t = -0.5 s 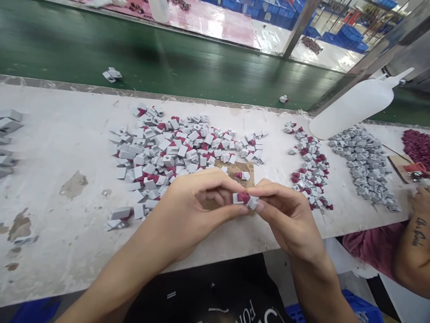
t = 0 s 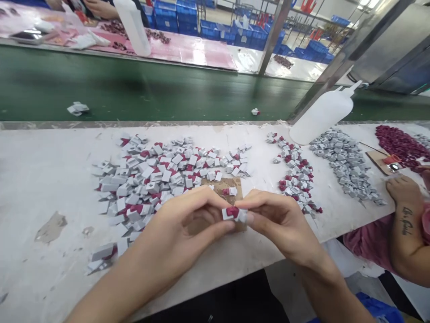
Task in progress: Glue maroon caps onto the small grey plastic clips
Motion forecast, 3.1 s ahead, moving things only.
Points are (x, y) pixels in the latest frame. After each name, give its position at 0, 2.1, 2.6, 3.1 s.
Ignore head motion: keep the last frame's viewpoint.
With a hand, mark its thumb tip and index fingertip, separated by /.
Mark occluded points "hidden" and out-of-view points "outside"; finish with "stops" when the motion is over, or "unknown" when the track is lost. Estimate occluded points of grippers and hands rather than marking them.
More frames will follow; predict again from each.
grey piece with maroon cap: (237, 214) (96, 118) stops
small grey plastic clip: (226, 214) (91, 118) stops
grey piece with maroon cap: (255, 111) (237, 221) (220, 210) (224, 210)
small grey plastic clip: hidden outside outside (157, 228)
left hand: (236, 216)/(235, 215) outside unknown
right hand: (239, 218)/(234, 210) (243, 222)/(239, 214) (228, 212)/(221, 209) (231, 206)/(227, 200)

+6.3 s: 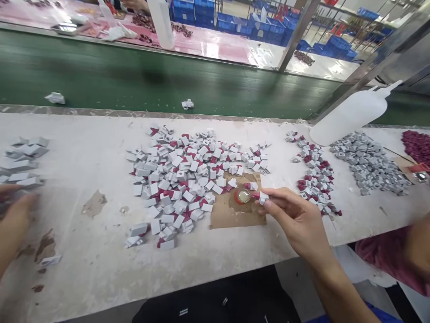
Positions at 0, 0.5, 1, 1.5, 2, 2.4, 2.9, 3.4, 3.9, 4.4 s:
grey piece with maroon cap: (261, 197) (251, 198) (260, 196) (265, 200) (282, 188) (278, 173) hidden hidden hidden (211, 107)
small grey plastic clip: hidden hidden (188, 205) (250, 200) (265, 190) (261, 178) (288, 214) hidden (309, 296) hidden
right hand: (263, 199)/(261, 192) (254, 203)/(250, 195) (264, 198)/(260, 187) (261, 206)/(259, 194) (271, 203)/(269, 192) (265, 194)/(265, 185) (290, 216)/(294, 209) outside (294, 270)/(270, 231) unknown

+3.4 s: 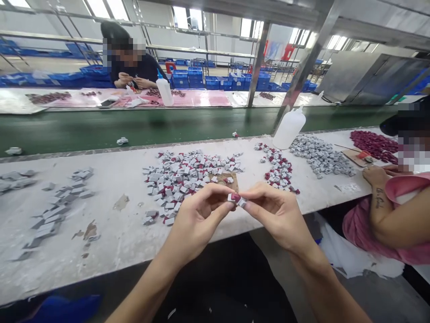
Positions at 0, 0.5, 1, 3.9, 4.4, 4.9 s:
grey piece with maroon cap: (239, 199) (230, 193) (194, 138) (99, 138) stops
small grey plastic clip: (230, 197) (225, 193) hidden (95, 139) stops
grey piece with maroon cap: (234, 135) (234, 135) hidden (211, 161) (206, 153) (203, 155)
left hand: (238, 199)/(238, 197) (234, 194)/(230, 188) (196, 133)/(192, 133) unknown
right hand: (240, 203)/(238, 198) (227, 194)/(223, 188) unknown

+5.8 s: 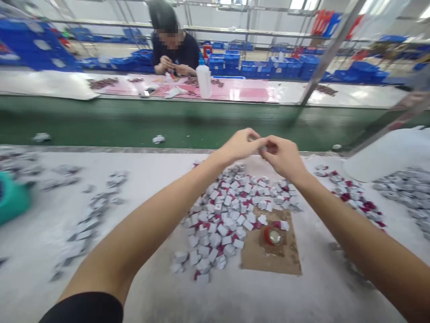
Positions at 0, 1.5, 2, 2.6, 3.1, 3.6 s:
grey piece with maroon cap: (264, 149) (294, 252) (289, 248) (295, 252) (318, 256) (309, 244)
small grey plastic clip: hidden (160, 220) (186, 224) (228, 231) (296, 245) (293, 235)
left hand: (263, 144)/(260, 143) (163, 225)/(159, 219) unknown
right hand: (261, 151)/(256, 148) (301, 253)/(296, 247) (290, 246)/(283, 240) (295, 244)/(288, 238) (307, 240)/(300, 229) (292, 230)/(287, 222)

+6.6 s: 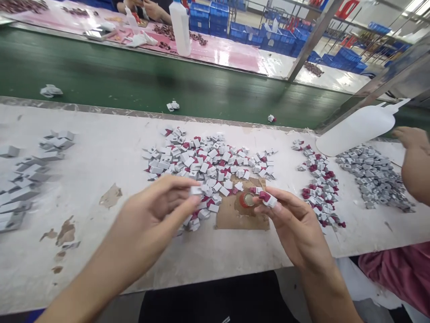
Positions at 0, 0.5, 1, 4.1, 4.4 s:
grey piece with maroon cap: (268, 198) (270, 198) (259, 201) (123, 101) (123, 101)
small grey plastic clip: (196, 190) (252, 193) (248, 198) (117, 101) (117, 101)
grey piece with maroon cap: (271, 118) (271, 118) (271, 118) (253, 202) (254, 203)
left hand: (198, 199)/(194, 192) (262, 200)/(262, 194) (253, 203)/(260, 201) unknown
right hand: (271, 201)/(266, 190) (273, 202)/(269, 190) (259, 204)/(255, 195) (260, 207)/(254, 202) (260, 208)/(255, 202)

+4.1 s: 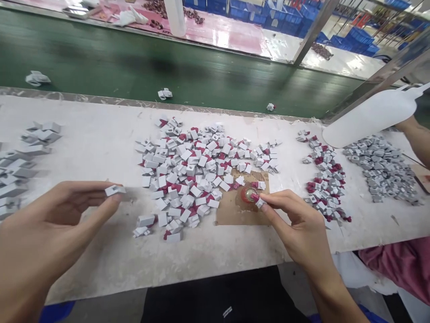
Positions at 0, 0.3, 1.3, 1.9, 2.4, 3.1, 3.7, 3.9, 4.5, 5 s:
grey piece with maroon cap: (257, 200) (258, 202) (267, 194) (215, 97) (175, 87) stops
small grey plastic clip: hidden hidden (254, 191) (206, 132) (169, 87) stops
grey piece with maroon cap: (271, 107) (271, 107) (271, 107) (231, 101) (239, 125) (264, 202) (257, 199) (258, 201) (269, 202) (267, 206)
small grey plastic clip: hidden hidden hidden hidden hidden (102, 198) (153, 198) (174, 198) (249, 199) (252, 202)
right hand: (263, 204)/(256, 198) (264, 204)/(258, 198) (261, 198)/(257, 190) (227, 98)/(225, 94) unknown

